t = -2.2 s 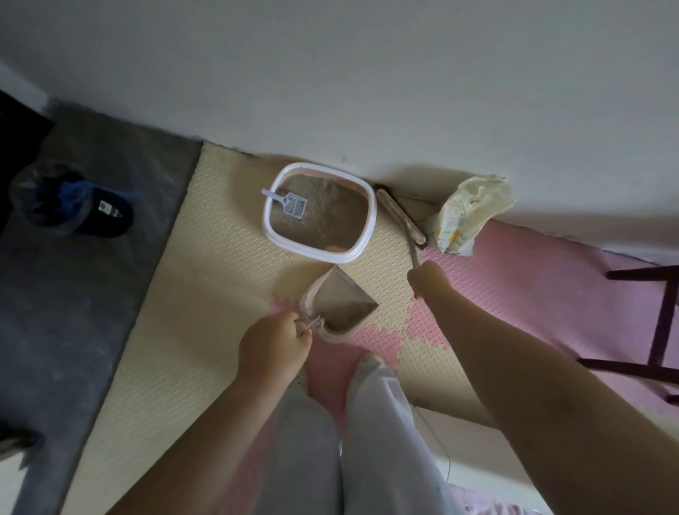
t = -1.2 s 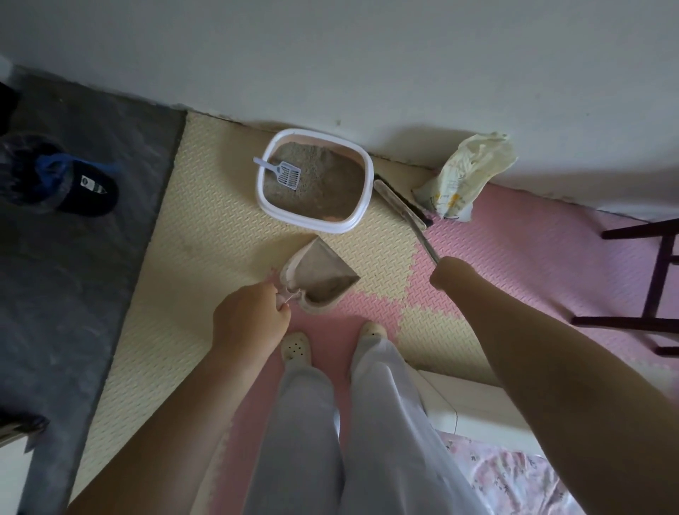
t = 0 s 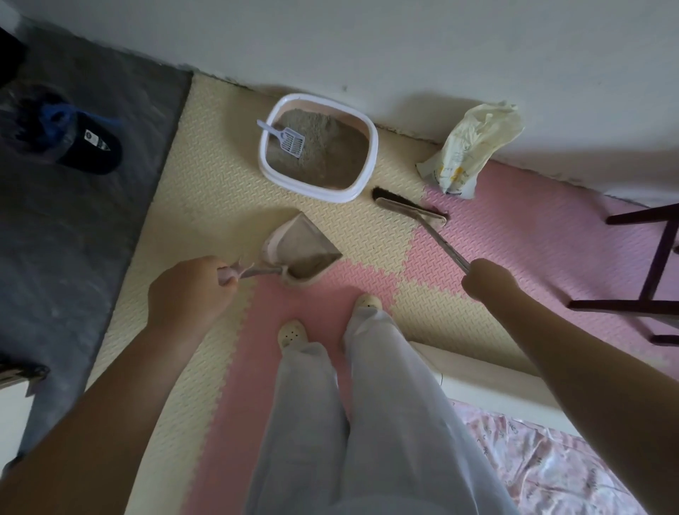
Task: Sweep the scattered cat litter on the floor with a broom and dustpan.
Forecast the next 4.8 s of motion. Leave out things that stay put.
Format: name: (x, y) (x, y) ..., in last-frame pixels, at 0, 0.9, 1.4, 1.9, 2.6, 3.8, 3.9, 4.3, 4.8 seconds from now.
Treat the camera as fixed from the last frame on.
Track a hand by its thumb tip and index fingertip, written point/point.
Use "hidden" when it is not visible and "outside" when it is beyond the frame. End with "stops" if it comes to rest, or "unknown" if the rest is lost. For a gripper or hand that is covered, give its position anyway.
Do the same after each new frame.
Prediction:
long-handled broom: (421, 221) (377, 248) (448, 194) (432, 129) (418, 164) (381, 246) (396, 251) (344, 260) (263, 251)
long-handled pinkish dustpan: (299, 253) (248, 280) (334, 217) (353, 183) (310, 195) (231, 274) (235, 275) (231, 279) (139, 284)
left hand: (238, 271)/(226, 288) (187, 288)/(176, 306) (277, 225)/(269, 245) (301, 205)/(294, 219) (253, 221)/(248, 229) (166, 276)/(136, 303) (169, 276)/(140, 301) (162, 278)/(145, 297) (71, 285)/(57, 299)
right hand: (475, 280)/(472, 280) (423, 316)/(423, 314) (487, 251)/(486, 258) (453, 163)/(452, 169) (469, 211)/(468, 209) (474, 310)/(476, 315) (459, 305)/(463, 311) (362, 318)/(365, 319) (263, 302)/(272, 297)

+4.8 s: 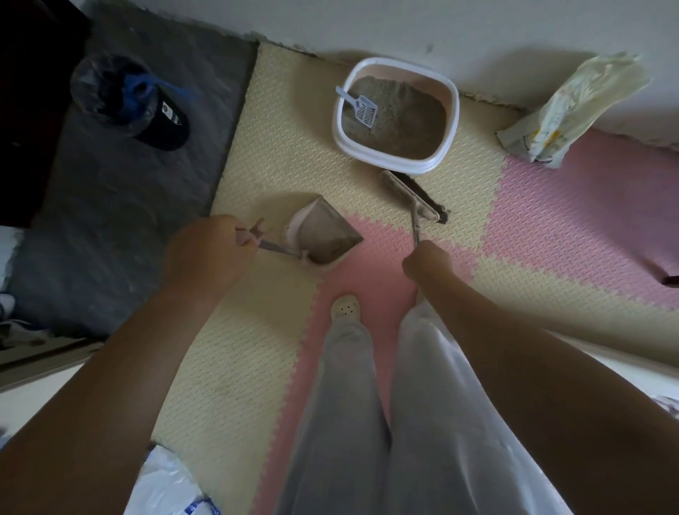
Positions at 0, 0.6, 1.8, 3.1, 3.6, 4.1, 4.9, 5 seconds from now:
long-handled broom: (415, 207) (297, 205) (268, 158) (212, 198) (258, 237) (276, 241) (170, 272) (165, 268)
long-handled pinkish dustpan: (320, 234) (240, 225) (177, 231) (108, 273) (122, 274) (115, 282) (103, 278) (104, 277)
left hand: (257, 233)/(245, 247) (163, 232)/(159, 247) (88, 272)/(89, 299) (33, 295)/(36, 305) (41, 297)/(44, 294) (46, 289)/(37, 308) (48, 252)/(40, 269) (46, 255)/(36, 273)
right hand: (417, 260)/(419, 256) (340, 251)/(342, 246) (336, 202)/(334, 193) (280, 236)/(284, 229) (351, 267)/(362, 268) (318, 296)/(323, 298) (244, 298)/(242, 310) (260, 294)/(257, 307)

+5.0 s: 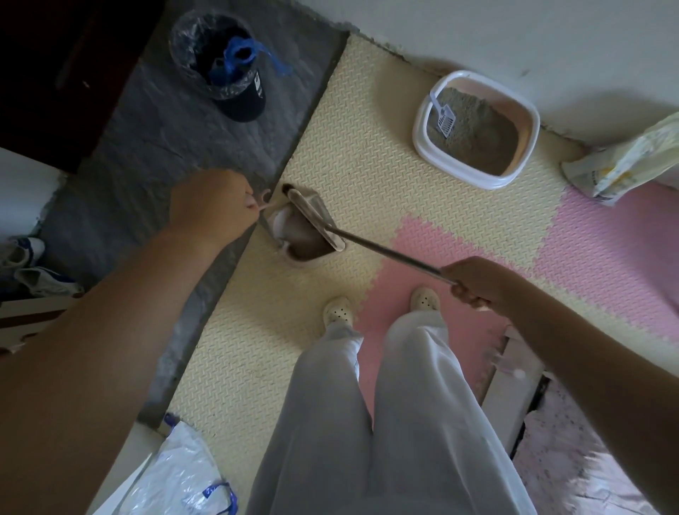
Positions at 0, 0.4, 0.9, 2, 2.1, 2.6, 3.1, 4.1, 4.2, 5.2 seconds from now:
long-handled broom: (339, 233) (392, 203) (329, 224) (308, 237) (304, 241) (319, 192) (280, 217) (305, 186) (307, 193) (244, 269)
long-handled pinkish dustpan: (299, 230) (302, 231) (298, 232) (266, 241) (264, 243) (262, 252) (246, 255) (236, 276) (231, 278) (213, 293)
left hand: (252, 197)/(239, 214) (246, 207)/(230, 226) (257, 206)/(243, 220) (226, 225)/(210, 242) (225, 229)/(206, 246) (194, 253)/(184, 275) (186, 252)/(179, 273) (167, 307)/(149, 336) (168, 304)/(145, 334) (164, 291)/(158, 314)
right hand: (440, 273)/(445, 285) (454, 258)/(453, 272) (377, 279)/(373, 284) (382, 278)/(377, 285) (393, 281)/(387, 289) (410, 245)/(406, 260) (348, 265)/(349, 270) (382, 231)/(384, 245) (364, 237)/(365, 249) (373, 287)/(382, 307)

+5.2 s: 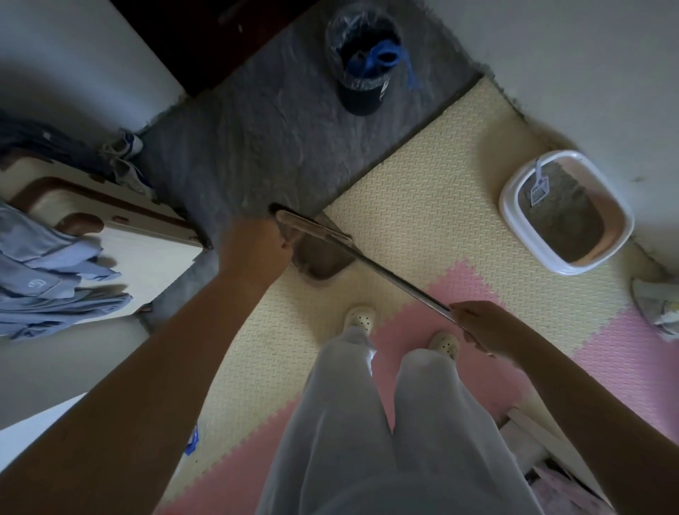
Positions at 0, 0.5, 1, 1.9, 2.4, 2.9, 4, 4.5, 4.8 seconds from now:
long-handled broom: (345, 246) (390, 228) (429, 185) (538, 116) (495, 128) (477, 49) outside outside outside
long-handled pinkish dustpan: (319, 255) (318, 253) (354, 211) (451, 17) outside outside outside outside outside
left hand: (283, 235)/(273, 252) (295, 247)/(293, 258) (311, 211)/(318, 214) outside/(341, 12) outside outside outside outside outside
right hand: (453, 313)/(454, 333) (442, 275)/(442, 286) (488, 227)/(492, 242) (579, 90)/(586, 93) (596, 24)/(583, 53) outside outside outside outside

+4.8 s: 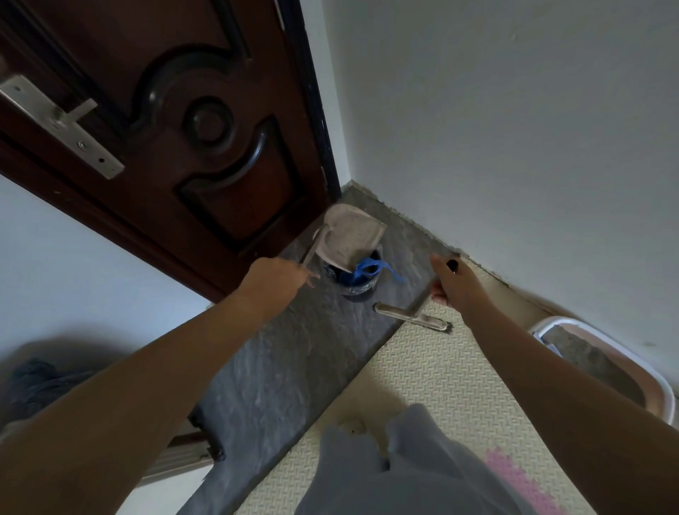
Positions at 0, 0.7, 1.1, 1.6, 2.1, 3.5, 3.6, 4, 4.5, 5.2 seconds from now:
long-handled broom: (418, 311) (413, 331) (411, 331) (407, 326) (403, 326) (404, 293) (408, 284) (407, 241) (382, 172) (367, 128)
long-handled pinkish dustpan: (347, 236) (340, 249) (335, 246) (335, 235) (342, 233) (322, 231) (325, 223) (329, 163) (324, 111) (329, 111)
left hand: (291, 286)/(300, 281) (314, 271)/(305, 264) (314, 285)/(317, 265) (300, 271)/(317, 260) (295, 281)/(316, 273) (268, 218)/(274, 205) (264, 197)/(263, 186) (252, 128)/(248, 115) (273, 76)/(272, 68) (307, 84)/(304, 80)
right hand: (430, 254)/(436, 272) (426, 269)/(432, 287) (426, 273)/(429, 291) (419, 270)/(422, 285) (409, 265)/(411, 276) (417, 217)/(416, 224) (422, 206)/(422, 212) (420, 144)/(424, 153) (405, 86)/(413, 97) (388, 73)/(391, 82)

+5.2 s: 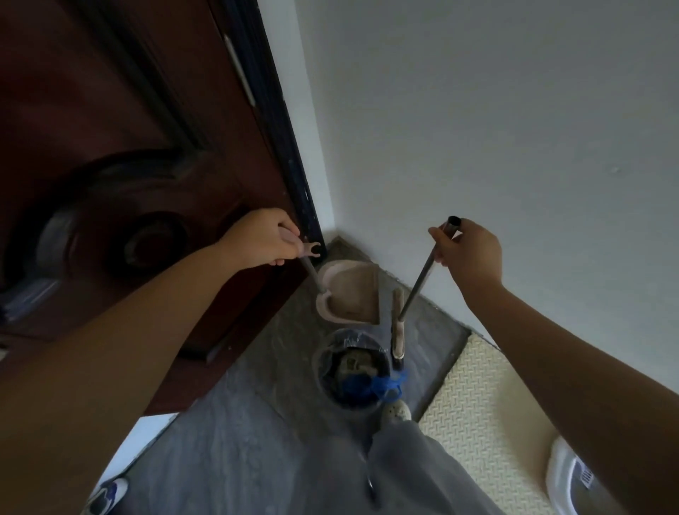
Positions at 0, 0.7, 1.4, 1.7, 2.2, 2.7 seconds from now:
long-handled broom: (405, 309) (347, 248) (320, 228) (309, 229) (304, 229) (300, 232)
long-handled pinkish dustpan: (346, 292) (317, 233) (302, 223) (294, 222) (288, 222) (285, 218)
left hand: (308, 251)/(301, 238) (302, 214)/(304, 207) (306, 186)/(311, 175) (300, 192)/(302, 168) (285, 176)/(296, 185) (280, 174)/(296, 186)
right hand: (435, 227)/(438, 235) (367, 211)/(371, 213) (325, 196)/(329, 198) (305, 196)/(313, 200) (306, 207)/(307, 204) (303, 204)/(304, 206)

